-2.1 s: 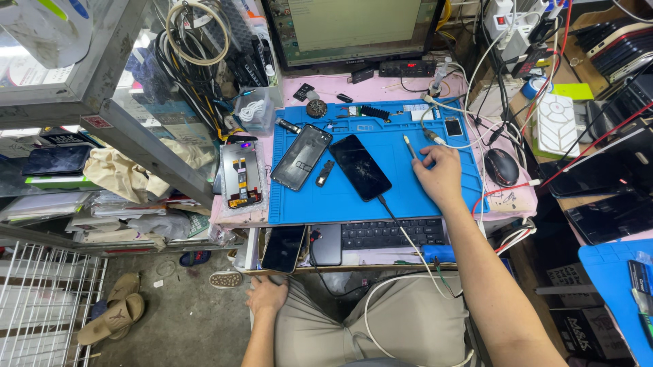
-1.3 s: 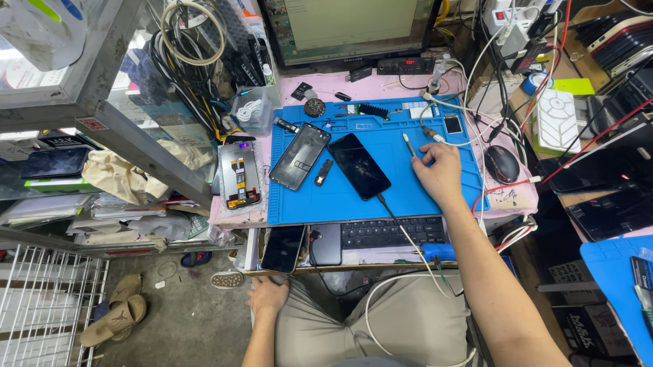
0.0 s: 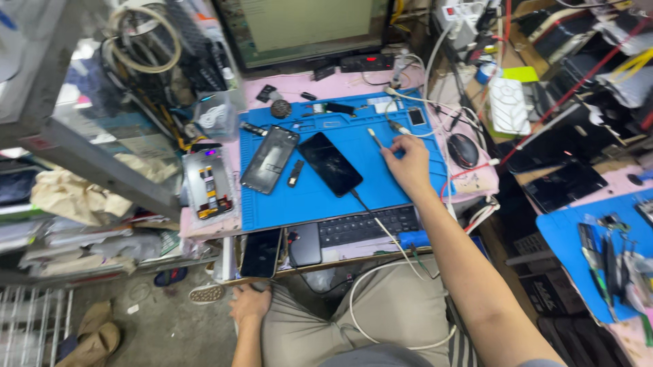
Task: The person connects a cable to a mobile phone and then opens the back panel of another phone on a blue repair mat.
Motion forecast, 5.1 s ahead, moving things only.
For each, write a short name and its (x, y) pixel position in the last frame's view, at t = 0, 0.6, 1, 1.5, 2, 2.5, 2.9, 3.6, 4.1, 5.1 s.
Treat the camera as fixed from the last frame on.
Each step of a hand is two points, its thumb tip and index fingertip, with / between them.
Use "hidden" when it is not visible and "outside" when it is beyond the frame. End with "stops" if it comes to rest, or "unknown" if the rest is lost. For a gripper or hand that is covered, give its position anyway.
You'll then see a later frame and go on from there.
black phone with small red tab: (544, 148) (544, 148) (544, 148) (544, 148) (544, 148) (544, 148) (544, 148) (540, 155) (540, 161) (581, 154)
red charging cable with white plug: (452, 177) (452, 177) (452, 177) (452, 177) (458, 233) (452, 234) (452, 238) (474, 173) (470, 176) (469, 223)
left hand: (270, 287)/(243, 281) (271, 285)/(241, 281) (272, 285)/(241, 282) (363, 289)/(362, 284) (500, 168)/(503, 158) (495, 148)/(492, 146) (500, 154)/(494, 162) (507, 158)/(492, 164) (503, 166)/(496, 163) (511, 172)/(510, 165)
right hand: (384, 151)/(393, 151) (508, 180)/(519, 172) (505, 183)/(511, 177) (524, 188)/(527, 182) (519, 191)/(525, 178) (511, 186)/(512, 177) (508, 186)/(517, 177) (508, 182)/(508, 169) (517, 174)/(514, 171) (539, 165)/(554, 160)

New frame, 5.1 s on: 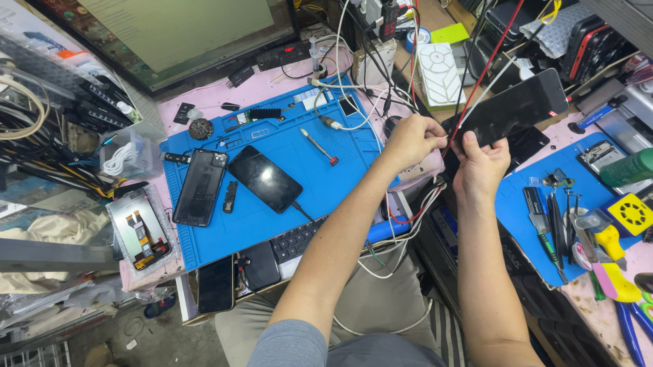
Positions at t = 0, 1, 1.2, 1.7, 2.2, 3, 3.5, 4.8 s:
black phone with small red tab: (509, 110) (495, 116) (477, 118) (454, 134) (453, 134) (441, 142) stops
red charging cable with white plug: (398, 217) (390, 216) (372, 227) (297, 229) stops
white USB cable with black plug: (362, 265) (362, 265) (362, 265) (362, 265) (362, 265) (362, 265) (362, 265) (349, 286)
left hand: (444, 144)/(443, 135) (417, 142)/(414, 136) (401, 159)/(397, 150) (249, 185)/(231, 177) (250, 178)/(223, 175) (276, 175)/(217, 161) (255, 188)/(210, 166) (211, 204)/(237, 171)
right hand: (468, 132)/(483, 123) (471, 134)/(478, 126) (452, 140)/(460, 133) (436, 146)/(453, 131) (440, 156)/(477, 137) (446, 175)/(487, 160) (345, 198)/(348, 176) (266, 239)/(264, 219)

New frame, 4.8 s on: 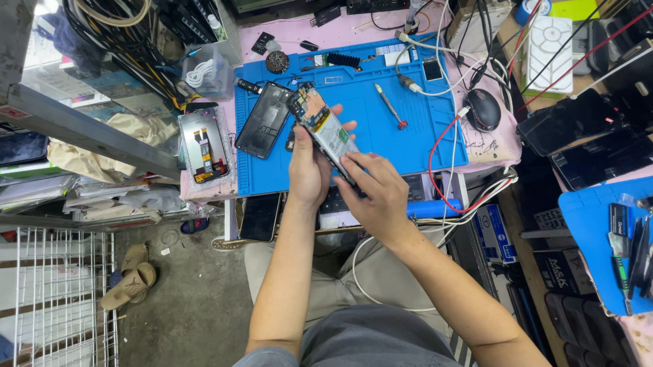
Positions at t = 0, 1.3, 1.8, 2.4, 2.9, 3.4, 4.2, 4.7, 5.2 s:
black phone with cracked screen and open back: (329, 136) (343, 144) (345, 142) (348, 141) (344, 140) (349, 142) (373, 144) (371, 149) (366, 145)
white USB cable with black plug: (408, 248) (386, 244) stops
left hand: (295, 129)/(323, 103) (309, 140)/(348, 120) (311, 144)/(350, 122) (322, 144)/(352, 120) (311, 141)/(344, 117) (328, 135)/(344, 107) (347, 129)/(350, 122) (357, 133)/(357, 128) (353, 132)/(353, 131)
right hand: (338, 178)/(345, 157) (371, 150)/(350, 126) (376, 153)/(357, 126) (376, 152)/(358, 122) (379, 148)/(362, 118) (379, 157)/(359, 122) (384, 167)/(362, 131) (378, 172)/(364, 140) (375, 162)/(368, 148)

